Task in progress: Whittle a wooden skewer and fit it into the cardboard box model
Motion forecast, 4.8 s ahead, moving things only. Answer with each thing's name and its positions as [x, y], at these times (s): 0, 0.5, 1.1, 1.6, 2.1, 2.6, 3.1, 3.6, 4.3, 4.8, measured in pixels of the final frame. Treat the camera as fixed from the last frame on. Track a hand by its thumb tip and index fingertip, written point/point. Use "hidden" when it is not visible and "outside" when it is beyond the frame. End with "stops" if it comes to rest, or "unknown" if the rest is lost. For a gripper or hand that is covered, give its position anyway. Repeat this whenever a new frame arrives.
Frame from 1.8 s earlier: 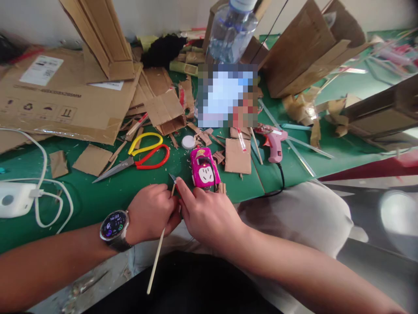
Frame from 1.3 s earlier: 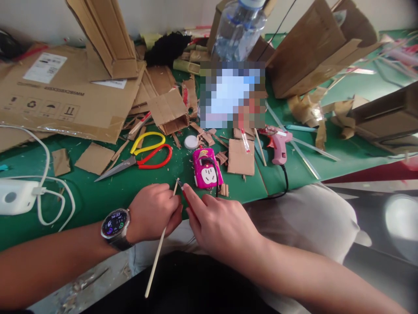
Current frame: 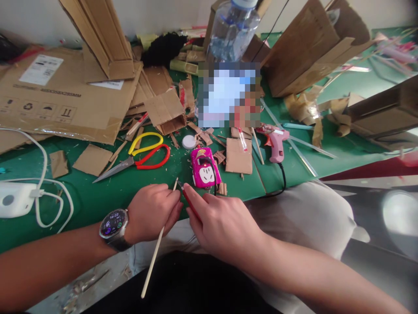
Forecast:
wooden skewer: [160, 238] [170, 239] [164, 244] [166, 243] [165, 244] [167, 242] stops

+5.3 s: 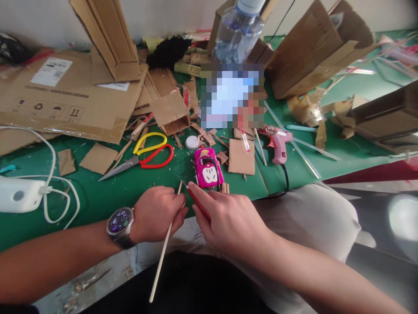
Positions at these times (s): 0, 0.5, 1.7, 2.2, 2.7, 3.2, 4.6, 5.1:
red-handled craft knife: [199, 205] [200, 207] [187, 201] [199, 208] [193, 205] [189, 206] [187, 203] [195, 202]
left hand: [184, 207]/[178, 209] [191, 210]/[183, 204] [181, 207]/[174, 212] [175, 209]/[176, 211] [176, 208]/[174, 213] [176, 206]/[174, 213] [176, 208]/[175, 213] [177, 210]/[175, 213]
right hand: [197, 206]/[190, 184] [198, 208]/[191, 184] [188, 201]/[184, 178] [197, 213]/[190, 188] [196, 210]/[190, 186] [195, 208]/[187, 185] [193, 207]/[185, 184] [194, 204]/[189, 180]

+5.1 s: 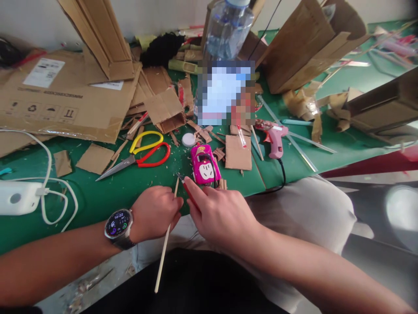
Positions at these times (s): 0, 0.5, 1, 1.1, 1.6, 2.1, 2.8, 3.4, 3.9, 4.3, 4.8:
wooden skewer: [167, 235] [168, 236] [168, 235] [169, 236] [170, 232] [175, 215] [155, 204] [160, 231] [166, 231] [167, 227] [171, 231]
red-handled craft knife: [193, 199] [190, 201] [186, 200] [186, 199] [200, 196] [205, 196] [208, 186] [198, 205] [197, 215] [192, 214] [210, 227]
left hand: [175, 207]/[173, 210] [173, 207]/[174, 210] [174, 206]/[174, 211] [174, 207]/[174, 211] [178, 205]/[177, 207] [174, 205]/[194, 200] [165, 197]/[159, 198] [176, 207]/[169, 212] [180, 209]/[175, 214] [178, 205]/[174, 215] [181, 207]/[178, 214]
right hand: [191, 200]/[187, 177] [193, 205]/[186, 181] [191, 203]/[184, 180] [191, 203]/[183, 180] [196, 198]/[190, 173] [202, 201]/[194, 170] [209, 197]/[205, 172] [200, 209]/[188, 187] [200, 221]/[183, 191] [194, 224]/[180, 197] [197, 224]/[193, 211]

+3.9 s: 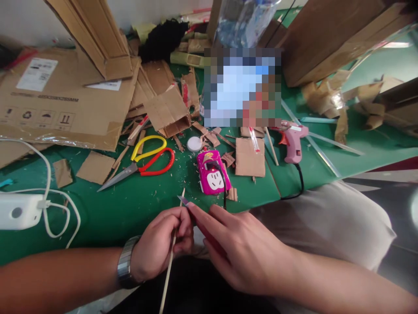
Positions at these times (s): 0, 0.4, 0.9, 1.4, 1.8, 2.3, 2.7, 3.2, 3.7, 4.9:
wooden skewer: [172, 252] [172, 246] [177, 251] [177, 259] [175, 259] [175, 261] [173, 264] [174, 263] [178, 265] [179, 266]
red-handled craft knife: [206, 233] [199, 232] [221, 252] [218, 252] [212, 244] [209, 238] stops
left hand: [186, 224]/[181, 232] [184, 220]/[180, 232] [188, 223]/[184, 231] [191, 228]/[181, 240] [194, 229]/[179, 241] [186, 234]/[174, 242] [187, 227]/[176, 241] [188, 227]/[176, 244] [186, 259]/[169, 279] [189, 250]/[170, 268]
right hand: [208, 239]/[189, 205] [202, 244]/[186, 212] [206, 248]/[201, 231] [208, 294]/[203, 257] [210, 276]/[196, 252] [203, 256]/[197, 245] [210, 258]/[202, 248] [203, 256]/[203, 249] [196, 254]/[204, 248] [199, 260]/[205, 252]

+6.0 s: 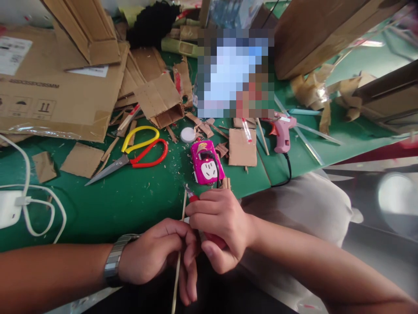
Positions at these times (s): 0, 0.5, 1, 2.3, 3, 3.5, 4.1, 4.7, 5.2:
left hand: [190, 243]/[189, 259] [189, 236]/[185, 255] [190, 236]/[184, 254] [189, 233]/[182, 250] [189, 236]/[180, 253] [189, 234]/[182, 252] [191, 239]/[185, 259] [190, 233]/[184, 253] [188, 231]/[183, 253]
right hand: [199, 247]/[198, 238] [203, 249]/[204, 241] [199, 241]/[203, 233] [199, 251]/[204, 241] [196, 243]/[199, 233] [203, 257]/[204, 245] [194, 244]/[199, 233] [198, 248]/[204, 238] [193, 246]/[200, 234]

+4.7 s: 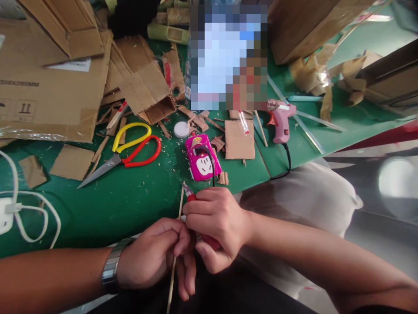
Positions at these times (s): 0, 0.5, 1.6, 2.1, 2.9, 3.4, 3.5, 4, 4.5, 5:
left hand: [187, 231]/[181, 252] [186, 229]/[181, 251] [188, 236]/[184, 254] [189, 235]/[182, 256] [188, 237]/[182, 255] [188, 235]/[182, 254] [189, 236]/[183, 256] [192, 244]/[185, 263] [183, 229]/[179, 244] [185, 231]/[181, 248]
right hand: [194, 247]/[201, 236] [190, 244]/[197, 232] [197, 250]/[198, 240] [188, 242]/[195, 234] [188, 241]/[194, 229] [201, 253]/[205, 238] [199, 252]/[204, 238] [190, 245]/[199, 231] [199, 252]/[199, 237] [194, 247]/[198, 235]

